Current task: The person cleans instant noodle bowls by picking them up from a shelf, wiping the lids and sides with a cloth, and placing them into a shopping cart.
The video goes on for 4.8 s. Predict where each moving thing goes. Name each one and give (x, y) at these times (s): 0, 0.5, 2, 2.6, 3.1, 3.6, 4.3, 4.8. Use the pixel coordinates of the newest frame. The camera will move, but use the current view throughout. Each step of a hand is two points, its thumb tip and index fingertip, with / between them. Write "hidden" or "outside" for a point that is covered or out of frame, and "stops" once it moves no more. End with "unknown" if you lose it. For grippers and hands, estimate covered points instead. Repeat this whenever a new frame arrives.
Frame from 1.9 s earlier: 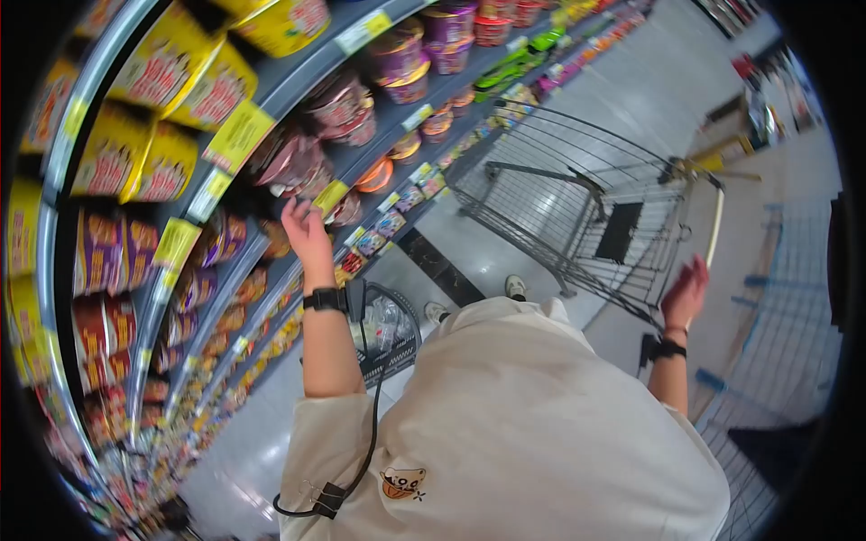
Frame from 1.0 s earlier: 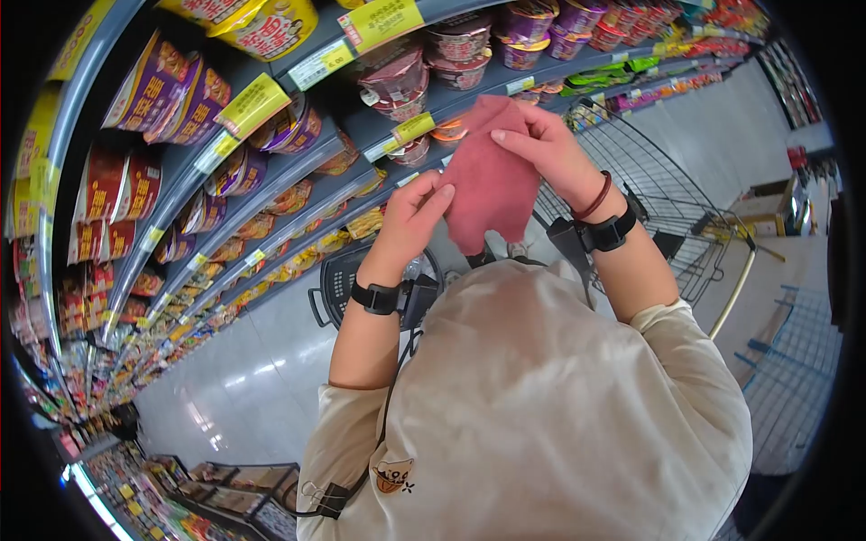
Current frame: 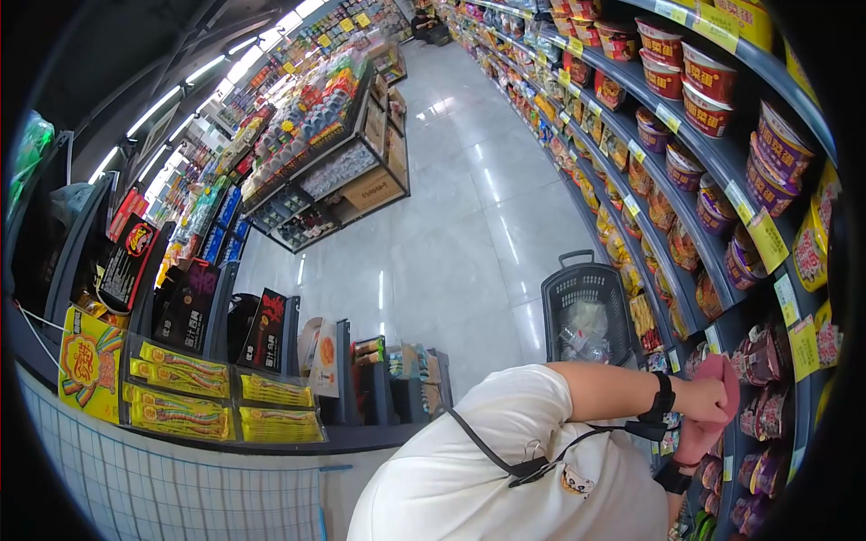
pink cloth: (709, 406) (694, 384) (654, 271) (720, 433) outside outside (713, 512) outside
maroon instant noodle bowl: (769, 354) (769, 354) (769, 354) (769, 354) (761, 368) (749, 374) (722, 456) outside
left hand: (717, 419)/(707, 412) (711, 398)/(707, 391) (648, 289)/(647, 286) (716, 314)/(717, 312) (780, 356)/(775, 377) (735, 360)/(741, 387) (731, 447)/(738, 441) (721, 516)/(733, 514)
right hand: (720, 416)/(719, 394) (715, 401)/(712, 380) (673, 277)/(663, 254) (735, 460)/(748, 430) outside outside (709, 509)/(725, 486) unknown

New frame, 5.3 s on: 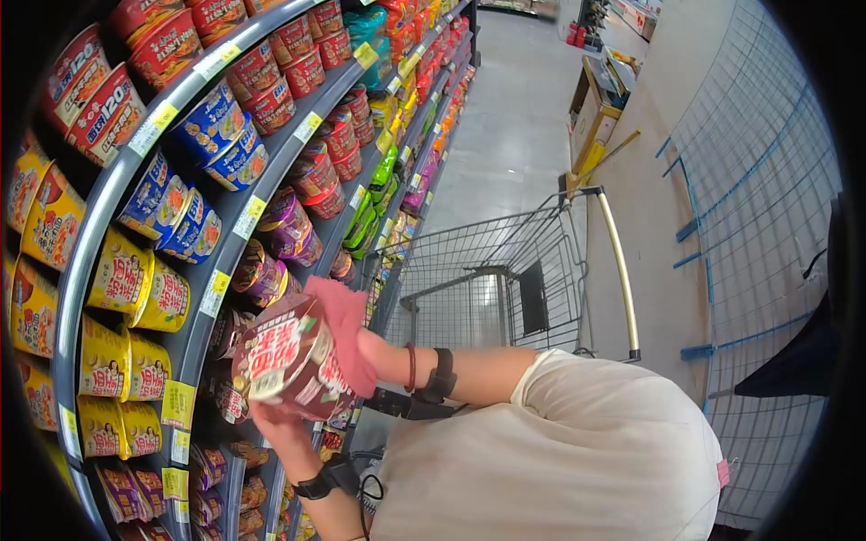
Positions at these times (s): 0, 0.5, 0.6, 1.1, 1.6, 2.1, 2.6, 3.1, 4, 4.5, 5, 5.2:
pink cloth: (344, 329) (345, 341) (334, 357) (301, 357) (385, 321) (439, 312) (440, 320) (344, 302) (324, 406) (287, 413) (236, 460) (257, 446)
maroon instant noodle bowl: (291, 358) (291, 363) (279, 359) (308, 370) (377, 343) (437, 329) (423, 336) (437, 324) stops
maroon instant noodle bowl: (230, 398) (230, 398) (230, 398) (230, 398) (230, 398) (230, 398) (230, 398) (230, 398) (236, 398) (244, 438) (252, 486) (234, 453)
left hand: (282, 412)/(261, 373) (305, 405)/(277, 362) (315, 390)/(277, 356) (299, 359)/(273, 333) (375, 335)/(344, 310) (425, 310)/(416, 305) (408, 330)/(396, 338) (347, 310)/(351, 307) (253, 408)/(231, 406) (256, 465)/(230, 459) (193, 495)/(201, 461) (201, 486)/(197, 452)
right hand: (325, 323)/(297, 322) (314, 332)/(292, 313) (313, 372)/(279, 336) (306, 356)/(278, 310) (379, 283)/(365, 281) (450, 305)/(448, 304) (453, 311)/(449, 313) (363, 324)/(348, 327) (319, 416)/(307, 396) (258, 417)/(248, 401) (207, 476)/(192, 447) (220, 442)/(216, 414)

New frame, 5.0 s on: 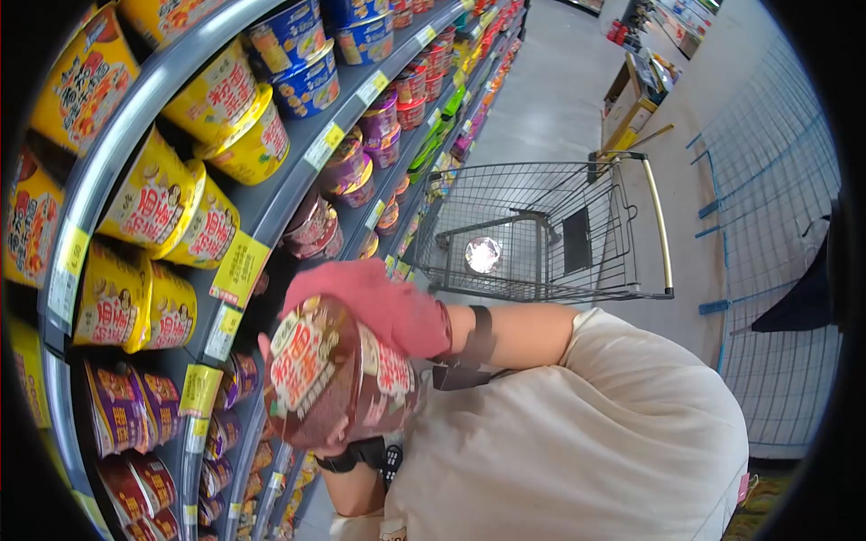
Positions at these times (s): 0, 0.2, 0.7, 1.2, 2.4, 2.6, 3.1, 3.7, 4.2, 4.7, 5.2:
pink cloth: (379, 300) (395, 291) (405, 301) (447, 328) (510, 205) (514, 199) (599, 206) (570, 201) (521, 178) (527, 182) (488, 203)
maroon instant noodle bowl: (338, 375) (321, 328) (335, 316) (376, 305) (503, 206) (499, 223) (489, 235) stops
maroon instant noodle bowl: (306, 220) (306, 220) (306, 220) (306, 220) (306, 220) (306, 220) (306, 220) (306, 220) (306, 220) (303, 222) (432, 215)
left hand: (250, 391)/(277, 334) (277, 368)/(267, 326) (322, 352)/(293, 313) (335, 349)/(331, 296) (520, 236)/(500, 181) (522, 240)/(499, 199) (502, 229)/(459, 216) (489, 253)/(475, 244) (384, 226)/(349, 229) (330, 233)/(302, 234) (493, 220)/(383, 221)
right hand: (321, 331)/(297, 293) (345, 283)/(331, 256) (355, 307)/(342, 267) (372, 320)/(351, 289) (493, 227)/(478, 209) (512, 221)/(498, 202) (588, 214)/(590, 195) (559, 203)/(551, 190) (510, 182)/(499, 169) (524, 172)/(504, 166) (463, 218)/(442, 188)

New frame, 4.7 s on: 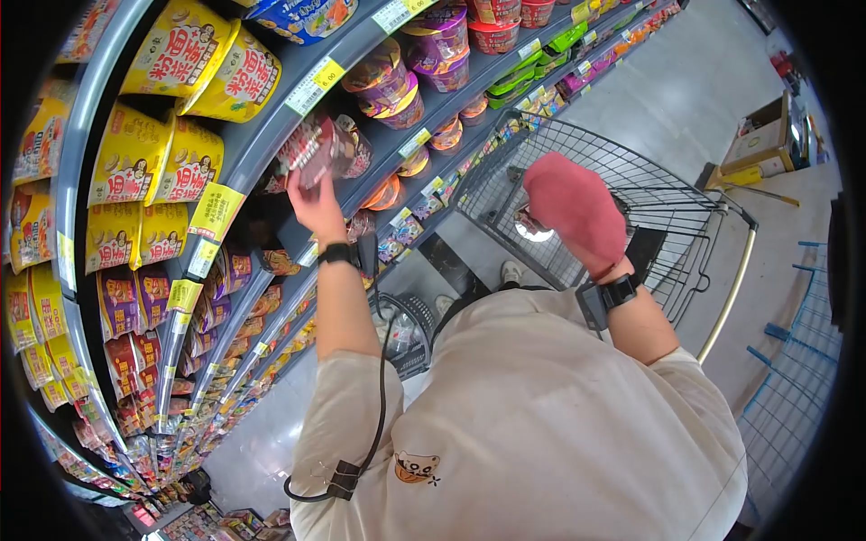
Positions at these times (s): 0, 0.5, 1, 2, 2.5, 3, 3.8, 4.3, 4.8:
pink cloth: (575, 206) (491, 223) (552, 221) (579, 218) (552, 271) (583, 186) (580, 140) (634, 139) (698, 235)
maroon instant noodle bowl: (311, 149) (402, 220) (453, 228) (474, 214) (544, 201) (474, 223) (614, 201) (557, 140) (550, 187)
left hand: (327, 174)/(299, 168) (432, 288)/(324, 221) (389, 250)/(399, 204) (429, 219)/(408, 181) (537, 250)/(443, 168) (444, 291)/(365, 189) (538, 271)/(504, 191) (516, 211)/(472, 139) (528, 219)/(514, 188)
right hand: (576, 192)/(557, 167) (443, 233)/(437, 181) (534, 167)/(495, 162) (557, 185)/(537, 152) (504, 221)/(496, 174) (535, 211)/(528, 147) (579, 101)/(530, 99) (658, 138)/(631, 105) (686, 229)/(710, 214)

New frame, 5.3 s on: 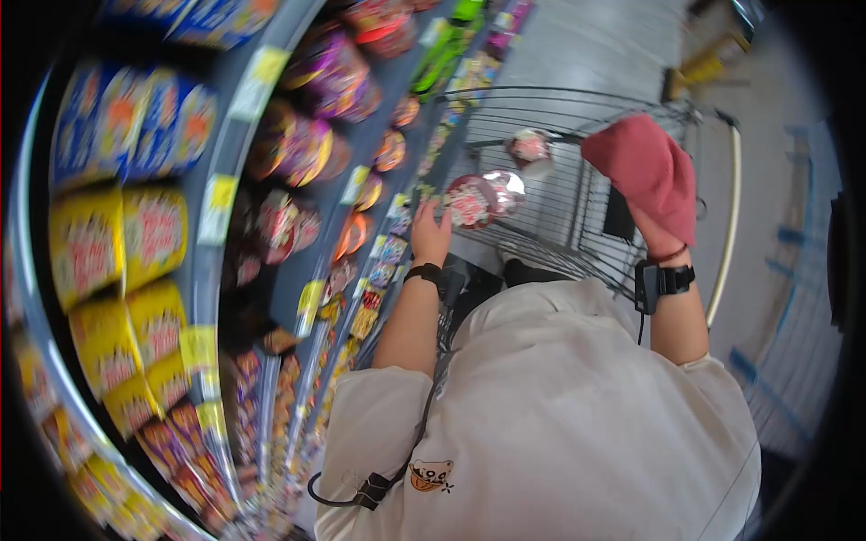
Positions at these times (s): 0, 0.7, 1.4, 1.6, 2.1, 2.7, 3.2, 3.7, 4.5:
pink cloth: (647, 173) (454, 256) (290, 416) (271, 413) (313, 442) (313, 407) (307, 394) (275, 445) (301, 377)
maroon instant noodle bowl: (284, 226) (272, 246) (240, 466) (257, 483) (251, 493) (251, 510) (241, 530) (214, 533) outside
left hand: (446, 213)/(435, 203) (300, 262)/(278, 257) (285, 459)/(225, 416) (280, 467)/(229, 415) (272, 473)/(240, 426) (258, 477)/(226, 435) (259, 486)/(221, 442) (256, 464)/(212, 448) (353, 407)/(265, 398)
right hand: (629, 171)/(646, 139) (448, 259)/(424, 224) (244, 399)/(233, 375) (251, 405)/(242, 397) (262, 419)/(254, 403) (263, 397)/(258, 379) (263, 384)/(250, 368) (260, 442)/(239, 429) (309, 408)/(269, 387)

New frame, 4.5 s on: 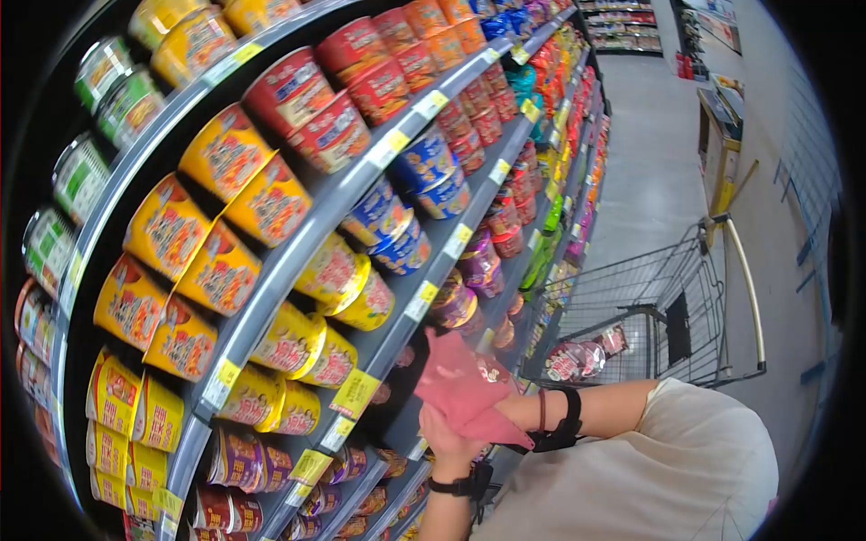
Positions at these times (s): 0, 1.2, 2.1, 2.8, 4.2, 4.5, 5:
pink cloth: (467, 390) (676, 297) (599, 313) (612, 368) (619, 326) (627, 294) (639, 289)
maroon instant noodle bowl: (457, 403) (618, 304) (652, 313) stops
maroon instant noodle bowl: (380, 394) (380, 394) (380, 394) (381, 391) (564, 343) (564, 318) (581, 305)
left hand: (501, 413)/(444, 385) (601, 365)/(600, 343) (429, 399)/(413, 394) (375, 386)/(361, 387) (518, 336)/(511, 320) (584, 344)/(529, 326) (592, 333)/(551, 306)
right hand: (459, 424)/(436, 398) (679, 295)/(668, 284) (586, 320)/(574, 307) (619, 355)/(601, 340) (587, 304)/(562, 299) (598, 284)/(586, 266) (618, 274)/(604, 246)

